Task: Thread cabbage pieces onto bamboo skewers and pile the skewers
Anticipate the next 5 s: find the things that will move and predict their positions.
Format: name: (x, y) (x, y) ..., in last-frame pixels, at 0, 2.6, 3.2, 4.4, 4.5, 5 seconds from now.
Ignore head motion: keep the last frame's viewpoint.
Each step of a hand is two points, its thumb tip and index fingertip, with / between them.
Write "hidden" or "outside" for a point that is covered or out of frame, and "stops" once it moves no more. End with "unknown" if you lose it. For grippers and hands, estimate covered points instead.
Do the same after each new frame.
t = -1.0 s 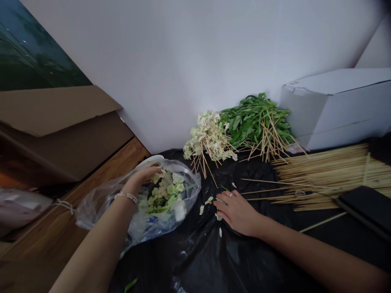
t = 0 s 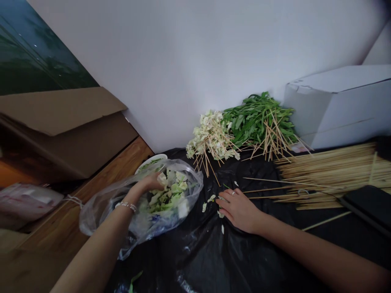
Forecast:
handful of cabbage pieces: (162, 181) (231, 206) stops
bamboo skewer: (327, 221) (327, 221) (303, 219) (263, 189) (262, 189) (263, 193)
left hand: (163, 189)/(164, 182) (226, 165)/(231, 166) (250, 216)/(252, 206) (219, 181)/(216, 180) stops
right hand: (221, 210)/(217, 205) outside (300, 223)/(296, 229) (251, 187)/(239, 179) (251, 188)/(238, 180) (249, 190)/(238, 182)

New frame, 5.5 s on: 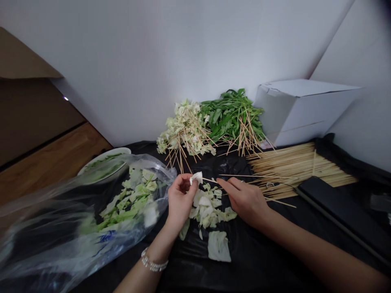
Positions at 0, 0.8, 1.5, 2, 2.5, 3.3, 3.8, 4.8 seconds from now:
pale cabbage piece: (197, 178) (205, 184) (218, 178) (214, 182) (214, 183) (214, 183) (216, 187) (218, 190)
pale cabbage piece: hidden hidden (197, 196) (197, 179) (197, 178) (197, 177) (200, 182) (203, 185)
left hand: (198, 181)/(194, 179) (204, 188)/(206, 185) (207, 198)/(205, 197) (200, 181)/(194, 174) (199, 181)/(195, 176) (195, 179)/(194, 177) (199, 182)/(196, 180) (203, 187)/(200, 183)
right hand: (229, 189)/(217, 180) (228, 191)/(217, 184) (231, 182)/(223, 179) (227, 187)/(219, 184) (226, 189)/(218, 186) (227, 189)/(218, 186) (227, 190)/(219, 191) (226, 192)/(221, 197)

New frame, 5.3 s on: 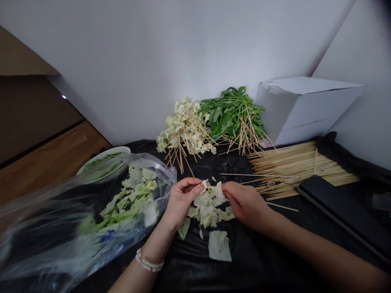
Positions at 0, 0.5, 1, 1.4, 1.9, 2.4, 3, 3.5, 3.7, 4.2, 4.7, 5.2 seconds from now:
bamboo skewer: (246, 195) (248, 196) (239, 193) (241, 189) (242, 187) (238, 192) (237, 192) (237, 192) (237, 193) (240, 193) (241, 196) (244, 188)
pale cabbage piece: (218, 189) (218, 190) (213, 183) (215, 177) (216, 176) (212, 183) (212, 183) (212, 183) (212, 183) (213, 185) (214, 185) (218, 175)
pale cabbage piece: (204, 185) (207, 187) (208, 182) (212, 177) (213, 175) (208, 183) (209, 183) (208, 183) (208, 183) (209, 185) (210, 185) (215, 175)
pale cabbage piece: hidden hidden hidden (198, 195) (197, 182) (192, 176) (198, 176) (196, 174) (196, 175) (200, 179) (202, 180) (211, 170)
left hand: (204, 187)/(200, 183) (207, 190)/(204, 186) (201, 183)/(201, 182) (200, 187)/(197, 189) (196, 179)/(189, 180) (196, 181)/(190, 178) (197, 180)/(195, 178) (198, 182)/(192, 177) (199, 183)/(193, 177) (199, 183)/(195, 180) (203, 187)/(201, 186) (195, 181)/(196, 182)
right hand: (229, 192)/(222, 198) (228, 194)/(222, 200) (223, 187)/(220, 192) (225, 183)/(221, 187) (226, 183)/(221, 184) (224, 189)/(214, 186) (224, 189)/(214, 185) (223, 190)/(214, 187) (224, 190)/(214, 187) (226, 190)/(217, 187) (226, 192)/(218, 191) (229, 183)/(222, 182)

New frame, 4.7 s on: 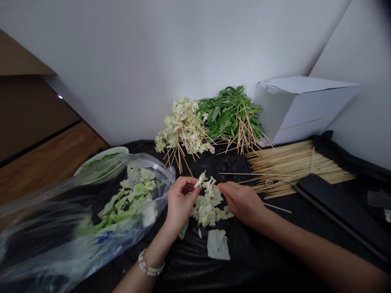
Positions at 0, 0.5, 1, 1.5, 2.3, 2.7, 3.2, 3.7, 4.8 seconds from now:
bamboo skewer: (239, 195) (242, 188) (242, 190) (238, 190) (237, 193) stops
pale cabbage piece: (212, 185) (216, 175) (215, 177) (211, 181) (213, 180) (212, 182) stops
pale cabbage piece: (208, 185) (213, 175) (212, 177) (208, 181) (210, 180) (209, 182) stops
pale cabbage piece: (200, 180) (209, 170) (207, 173) (205, 178) (206, 175) (205, 176) stops
pale cabbage piece: hidden hidden (195, 195) (191, 176) (195, 180) (193, 181) (192, 178) (192, 174) (197, 178)
left hand: (201, 187)/(199, 186) (193, 181)/(194, 182) (197, 190)/(196, 193) (193, 181)/(188, 170) (199, 188)/(196, 172) (199, 185)/(192, 180) (199, 184)/(193, 175) (193, 179)/(189, 174) (194, 179)/(193, 176)
right hand: (224, 191)/(216, 191) (227, 182)/(220, 181) (226, 184)/(219, 184) (225, 187)/(217, 186) (224, 185)/(217, 184) (223, 188)/(216, 186) (222, 190)/(214, 188) stops

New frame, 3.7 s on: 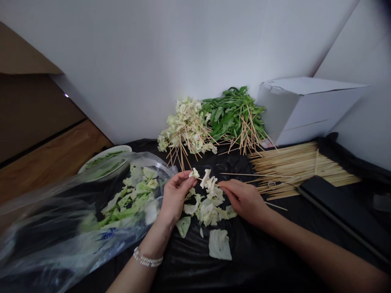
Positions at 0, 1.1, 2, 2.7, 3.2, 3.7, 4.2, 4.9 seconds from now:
pale cabbage piece: (213, 183) (213, 183) (212, 180) (214, 172) (212, 173) hidden hidden hidden
pale cabbage piece: (194, 173) (200, 178) (202, 181) (203, 170) (203, 172) (199, 184) (199, 182) (201, 179)
pale cabbage piece: hidden hidden hidden (197, 202) (190, 180) (191, 183) (193, 180) (194, 179)
left hand: (195, 178)/(192, 173) (197, 178)/(195, 175) (200, 182)/(194, 172) (202, 213)/(195, 206) (191, 177)/(190, 178) (191, 176)/(192, 176) (193, 177)/(190, 179) (193, 178)/(192, 176)
right hand: (224, 189)/(217, 188) (224, 190)/(217, 189) (225, 191)/(215, 191) (228, 183)/(221, 182) (226, 184)/(221, 185) (223, 191)/(216, 191) stops

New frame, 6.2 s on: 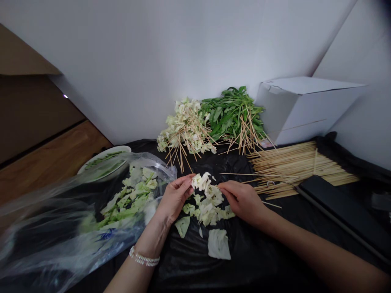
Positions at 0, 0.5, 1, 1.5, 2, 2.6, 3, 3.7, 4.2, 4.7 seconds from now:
bamboo skewer: (235, 192) (236, 193) (236, 195) (233, 191) (230, 162) (274, 121) (207, 114) (205, 127) stops
pale cabbage piece: (205, 180) (206, 182) (206, 183) (203, 180) (202, 149) (267, 86) (198, 93) hidden hidden hidden
pale cabbage piece: (200, 181) (201, 183) (203, 183) (199, 180) (197, 149) (265, 82) (197, 90) hidden hidden hidden
pale cabbage piece: (195, 181) (198, 183) (199, 184) (195, 181) (193, 149) (263, 78) (196, 87) hidden hidden hidden
bamboo skewer: (249, 175) (249, 175) (249, 175) (249, 175) (249, 175) (249, 175) (249, 175) (249, 175) (249, 175) (227, 177)
left hand: (195, 180)/(194, 176) (197, 182)/(196, 178) (197, 183)/(197, 178) (191, 177)/(192, 174) (193, 179)/(192, 171) (212, 195)/(214, 193) (212, 194)/(213, 193) (210, 192)/(210, 190) (204, 186)/(204, 185) (215, 216)/(215, 205)
right hand: (223, 190)/(216, 192) (223, 191)/(216, 194) (222, 191)/(217, 197) (220, 189)/(215, 190) (238, 167)/(233, 170) (271, 136)/(267, 140) (207, 118)/(205, 119) (220, 144)/(216, 147) (240, 178)/(241, 182) (227, 178)/(218, 178)

